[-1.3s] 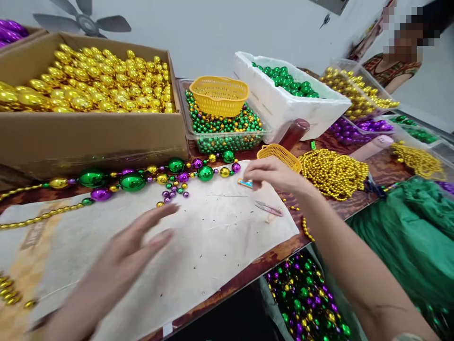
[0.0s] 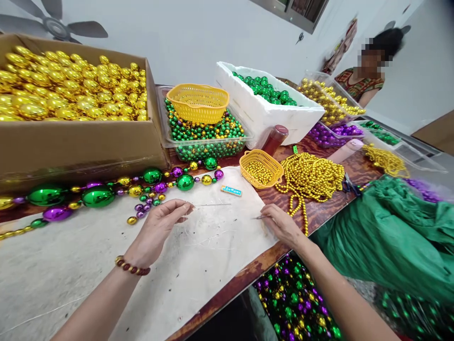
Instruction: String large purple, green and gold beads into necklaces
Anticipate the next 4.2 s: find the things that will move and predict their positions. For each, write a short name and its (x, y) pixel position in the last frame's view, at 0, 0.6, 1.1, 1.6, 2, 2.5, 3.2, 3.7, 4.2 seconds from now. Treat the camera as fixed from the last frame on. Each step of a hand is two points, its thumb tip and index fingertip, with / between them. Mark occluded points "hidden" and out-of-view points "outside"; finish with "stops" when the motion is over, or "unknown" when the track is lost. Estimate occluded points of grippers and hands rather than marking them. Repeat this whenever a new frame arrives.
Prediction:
short gold bead strand on white thread: (192, 210) (197, 203) (191, 204) (187, 206) (180, 210) (165, 219) (162, 220) (159, 221) (129, 270)
pink thread snips: (263, 217) (253, 206) (253, 204) (247, 211) (245, 208) stops
left hand: (190, 205)/(193, 208) (195, 198)/(198, 200) (190, 198)/(194, 200) (184, 201)/(188, 203) (179, 205)/(181, 208) (165, 213)/(168, 212) (163, 213)/(164, 214) (160, 213)/(162, 214) (208, 213)/(213, 207)
right hand: (266, 216)/(263, 217) (256, 209)/(252, 203) (255, 208)/(251, 201) (248, 215)/(243, 207) stops

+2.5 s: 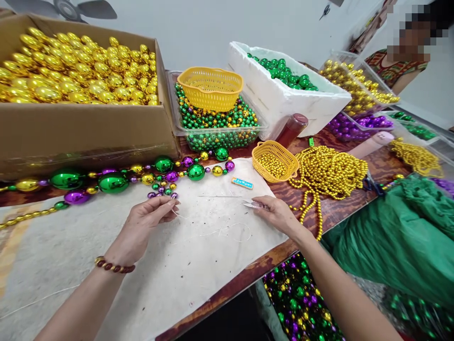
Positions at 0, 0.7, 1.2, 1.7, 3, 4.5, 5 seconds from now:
short gold bead strand on white thread: (175, 208) (172, 209) (169, 210) (141, 256) outside outside outside
pink thread snips: (255, 205) (257, 207) (254, 205) (254, 204) (238, 218) (245, 197) (249, 198)
long beading needle: (219, 196) (219, 196) (219, 196) (219, 196) (219, 196) (219, 196) (209, 198)
left hand: (175, 203)/(178, 202) (173, 203)/(174, 203) (170, 203)/(172, 203) (218, 204)/(223, 199) (183, 184)/(183, 182) unknown
right hand: (256, 210)/(252, 200) (258, 210)/(254, 201) (256, 208)/(251, 198) (256, 208)/(252, 199) (238, 222)/(232, 213) (251, 200)/(250, 196) (217, 201)/(218, 204)

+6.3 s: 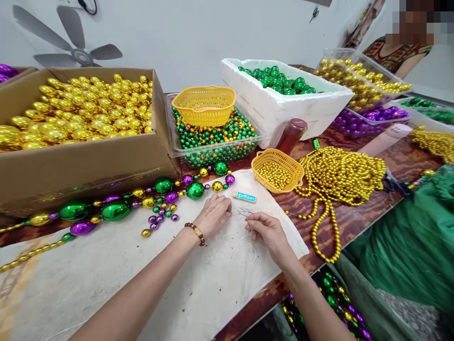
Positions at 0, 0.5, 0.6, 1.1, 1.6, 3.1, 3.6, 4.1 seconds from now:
long beading needle: (243, 219) (244, 219) (244, 218) (230, 233) (192, 256) (193, 265) (202, 273) (211, 281)
left hand: (229, 213)/(230, 214) (233, 214)/(232, 215) (232, 212)/(233, 214) (214, 233)/(220, 235) (177, 270)/(187, 256) (172, 285)/(190, 272) (158, 283)/(176, 264) (189, 313)/(203, 310)
right hand: (250, 221)/(247, 221) (248, 222)/(247, 223) (247, 222)/(247, 221) (233, 234)/(232, 239) (190, 266)/(185, 275) (180, 265)/(178, 275) unknown

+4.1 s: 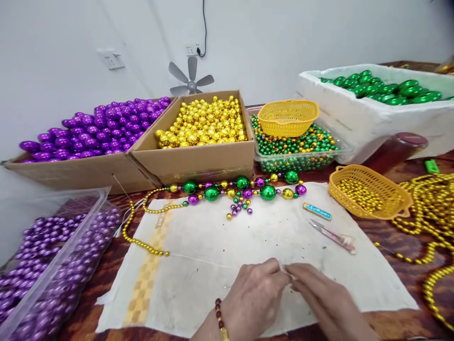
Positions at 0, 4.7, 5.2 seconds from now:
handful of large purple beads: hidden (131, 141) (166, 161)
left hand: (277, 285)/(288, 290) (139, 137)/(137, 137) (176, 162)/(180, 151)

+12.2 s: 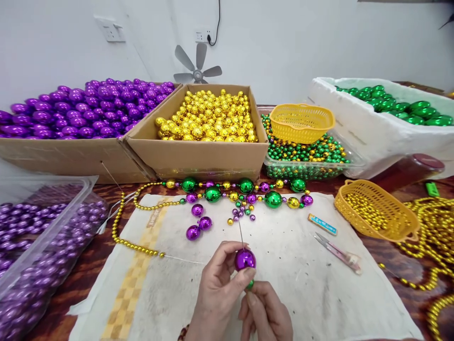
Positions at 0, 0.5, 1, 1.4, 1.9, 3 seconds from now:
long beading needle: hidden (258, 232) (264, 233) (259, 237) (246, 250) (263, 231)
small green bead: hidden (266, 274) (277, 276) (274, 279) (270, 299) (258, 285)
large purple bead: (245, 260) (265, 254) (271, 257) (267, 260) (259, 277) (262, 266)
left hand: (250, 264)/(246, 248) (265, 256)/(263, 239) (232, 223)/(236, 219) (239, 222)/(240, 221) (234, 223)/(238, 222) (267, 243)/(273, 246)

